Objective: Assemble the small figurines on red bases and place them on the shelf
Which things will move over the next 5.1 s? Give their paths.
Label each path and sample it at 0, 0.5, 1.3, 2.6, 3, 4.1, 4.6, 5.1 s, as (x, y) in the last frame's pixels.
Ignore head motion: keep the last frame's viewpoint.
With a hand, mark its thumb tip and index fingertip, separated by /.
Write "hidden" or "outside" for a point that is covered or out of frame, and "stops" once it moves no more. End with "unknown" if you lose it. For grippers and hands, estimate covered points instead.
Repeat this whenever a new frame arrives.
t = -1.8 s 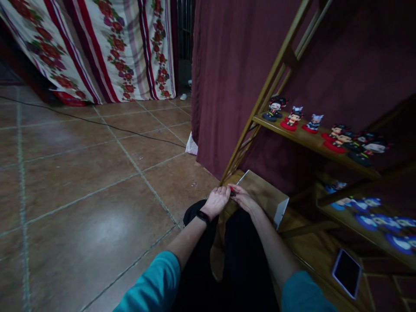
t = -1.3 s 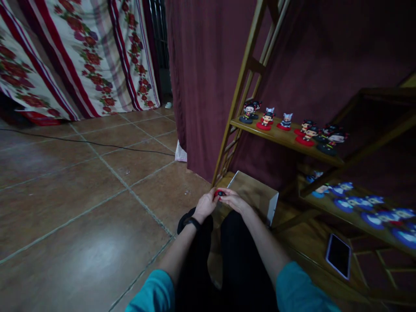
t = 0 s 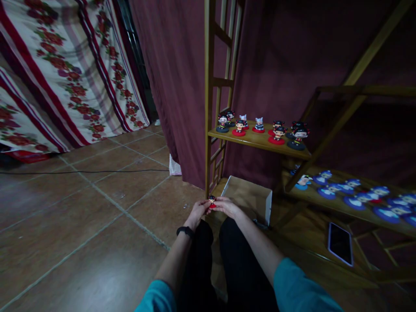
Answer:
left hand: (213, 202)/(213, 205) (212, 201)/(211, 202) (208, 201)/(205, 202) (209, 201)/(210, 202) stops

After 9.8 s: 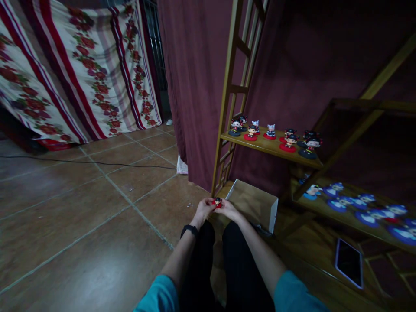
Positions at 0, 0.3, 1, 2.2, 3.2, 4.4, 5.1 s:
small black-haired figurine with red base: (217, 203) (218, 203) (221, 202) (225, 207) (219, 204) (218, 206) (228, 225)
left hand: (217, 206)/(215, 203) (218, 206)/(217, 204) (216, 212)/(217, 199) (217, 212)/(222, 203) (220, 212)/(221, 208) (218, 208)/(219, 206) (227, 226)/(226, 223)
right hand: (214, 212)/(215, 201) (216, 212)/(215, 203) (219, 210)/(220, 199) (222, 213)/(220, 201) (220, 212)/(220, 204) (214, 216)/(218, 205) (223, 236)/(230, 226)

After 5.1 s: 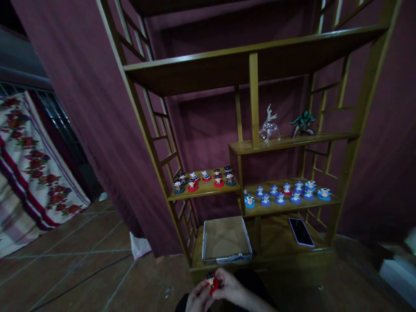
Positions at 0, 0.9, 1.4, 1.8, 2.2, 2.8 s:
small black-haired figurine with red base: (213, 283) (237, 245) (228, 246) (229, 246) (229, 249) (228, 251)
left hand: (211, 286)/(210, 282) (240, 254)/(234, 245) (229, 256)/(226, 247) (231, 252)/(228, 248) (231, 253)/(227, 249) (231, 258)/(225, 251)
right hand: (213, 300)/(216, 282) (242, 255)/(234, 242) (233, 254)/(230, 241) (234, 256)/(230, 243) (234, 258)/(229, 245) (232, 258)/(226, 249)

